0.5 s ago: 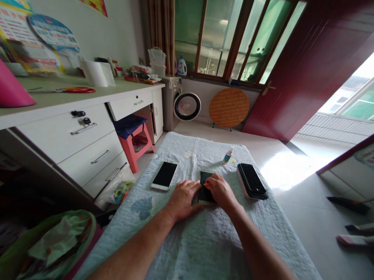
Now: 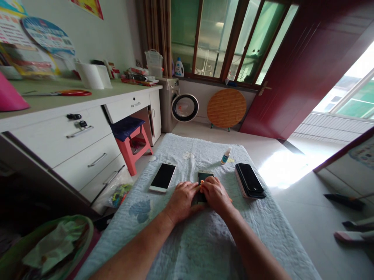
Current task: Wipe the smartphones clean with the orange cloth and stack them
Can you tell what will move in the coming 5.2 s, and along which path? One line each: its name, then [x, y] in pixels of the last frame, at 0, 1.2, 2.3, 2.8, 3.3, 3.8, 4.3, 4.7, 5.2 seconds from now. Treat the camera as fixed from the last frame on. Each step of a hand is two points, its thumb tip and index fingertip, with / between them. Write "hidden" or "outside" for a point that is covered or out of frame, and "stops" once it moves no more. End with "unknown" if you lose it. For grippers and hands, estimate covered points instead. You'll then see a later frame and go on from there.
pale gold smartphone: [206, 188] [207, 188] [207, 189] [207, 189] [207, 189] [207, 189] [207, 190] [205, 185] [204, 180]
orange cloth: [202, 184] [208, 174] [211, 180] [212, 202] [204, 203] [224, 211] [224, 207] [221, 205] [214, 200]
left hand: [208, 210]/[204, 188] [207, 210]/[203, 189] [207, 210]/[204, 188] [207, 210]/[202, 189] [207, 207]/[202, 190] [203, 208]/[202, 189] [205, 211]/[202, 190] [208, 204]/[203, 187] [199, 193]/[201, 191]
right hand: [203, 186]/[202, 193] [211, 173]/[209, 178] [214, 178]/[212, 184] [214, 200]/[213, 203] [207, 201]/[207, 205] [219, 204]/[219, 207] [215, 195]/[218, 198] [213, 191]/[216, 194] [207, 185]/[207, 186]

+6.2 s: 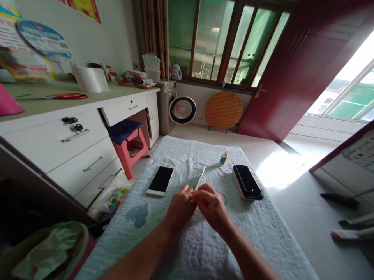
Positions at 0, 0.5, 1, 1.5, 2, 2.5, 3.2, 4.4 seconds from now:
pale gold smartphone: [199, 181] [196, 183] [200, 190] stops
orange cloth: [193, 198] [203, 205] [211, 202] [212, 200] [202, 193] [201, 191] [204, 193] [204, 190]
left hand: [195, 195]/[196, 197] [195, 193]/[193, 179] [202, 211]/[198, 185] [197, 211]/[194, 192] [198, 214]/[191, 200] [200, 209]/[193, 189] [200, 213]/[197, 186] [201, 212]/[197, 186]
right hand: [196, 199]/[189, 199] [202, 196]/[198, 195] [214, 189]/[209, 188] [211, 185]/[211, 187] [206, 194]/[203, 196] [203, 195]/[197, 195] [209, 190]/[204, 186] [208, 189]/[205, 192]

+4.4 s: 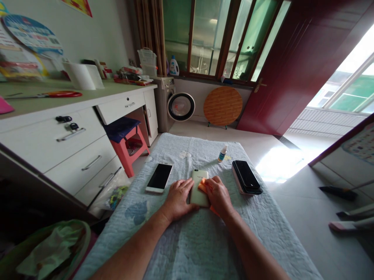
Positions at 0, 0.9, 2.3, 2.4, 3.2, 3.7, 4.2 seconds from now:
orange cloth: [203, 186] [201, 185] [195, 187] [196, 187] [201, 176] [193, 190] [199, 182]
right hand: [207, 185]/[204, 188] [203, 189]/[199, 191] [200, 191]/[195, 192] [200, 191]/[195, 193] [205, 183]/[199, 183] [196, 198]/[194, 202] [203, 188]/[197, 187]

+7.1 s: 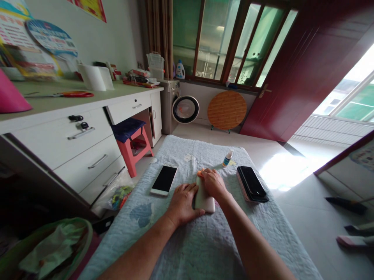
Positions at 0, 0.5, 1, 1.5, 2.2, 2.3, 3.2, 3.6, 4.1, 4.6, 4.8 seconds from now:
orange cloth: [200, 173] [208, 175] [202, 179] [207, 174] [211, 202] [210, 203] [206, 174] [197, 173] [199, 173] [208, 174] [208, 178]
right hand: [202, 176]/[200, 179] [209, 183]/[204, 181] [204, 188]/[199, 186] [210, 181]/[205, 178] [216, 213]/[206, 209] [216, 215]/[206, 210] [207, 178]/[204, 180] [199, 174]/[199, 177] [202, 175]/[200, 178] [210, 178]/[208, 179] [208, 185]/[204, 183]

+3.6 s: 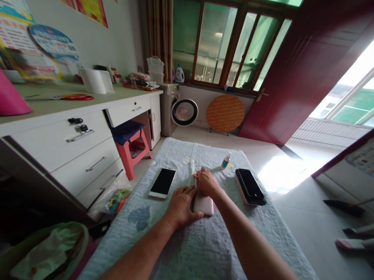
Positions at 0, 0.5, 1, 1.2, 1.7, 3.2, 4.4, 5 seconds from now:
orange cloth: [196, 176] [198, 176] [207, 177] [207, 180] [203, 185] [207, 179] [208, 177] [201, 186]
right hand: [197, 176]/[197, 180] [200, 178]/[199, 181] [209, 181]/[206, 182] [206, 188]/[203, 186] [205, 194]/[199, 191] [210, 182]/[205, 183] [210, 177]/[209, 180] [202, 199]/[195, 191]

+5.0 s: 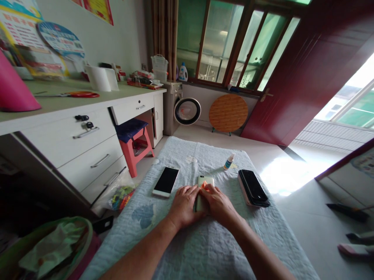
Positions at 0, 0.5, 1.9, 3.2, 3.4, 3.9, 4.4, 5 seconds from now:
orange cloth: [204, 186] [203, 177] [196, 181] [210, 177] [214, 178] [198, 175] [211, 177] [212, 197]
left hand: [206, 216]/[202, 189] [208, 217]/[204, 193] [209, 216]/[203, 197] [206, 216]/[200, 203] [206, 215]/[199, 204] [210, 216]/[202, 201] stops
right hand: [205, 199]/[198, 191] [206, 181]/[201, 181] [198, 191]/[194, 193] [212, 178]/[209, 180] [218, 182]/[214, 182] [199, 175]/[198, 179] [213, 179]/[210, 180] [214, 208]/[207, 201]

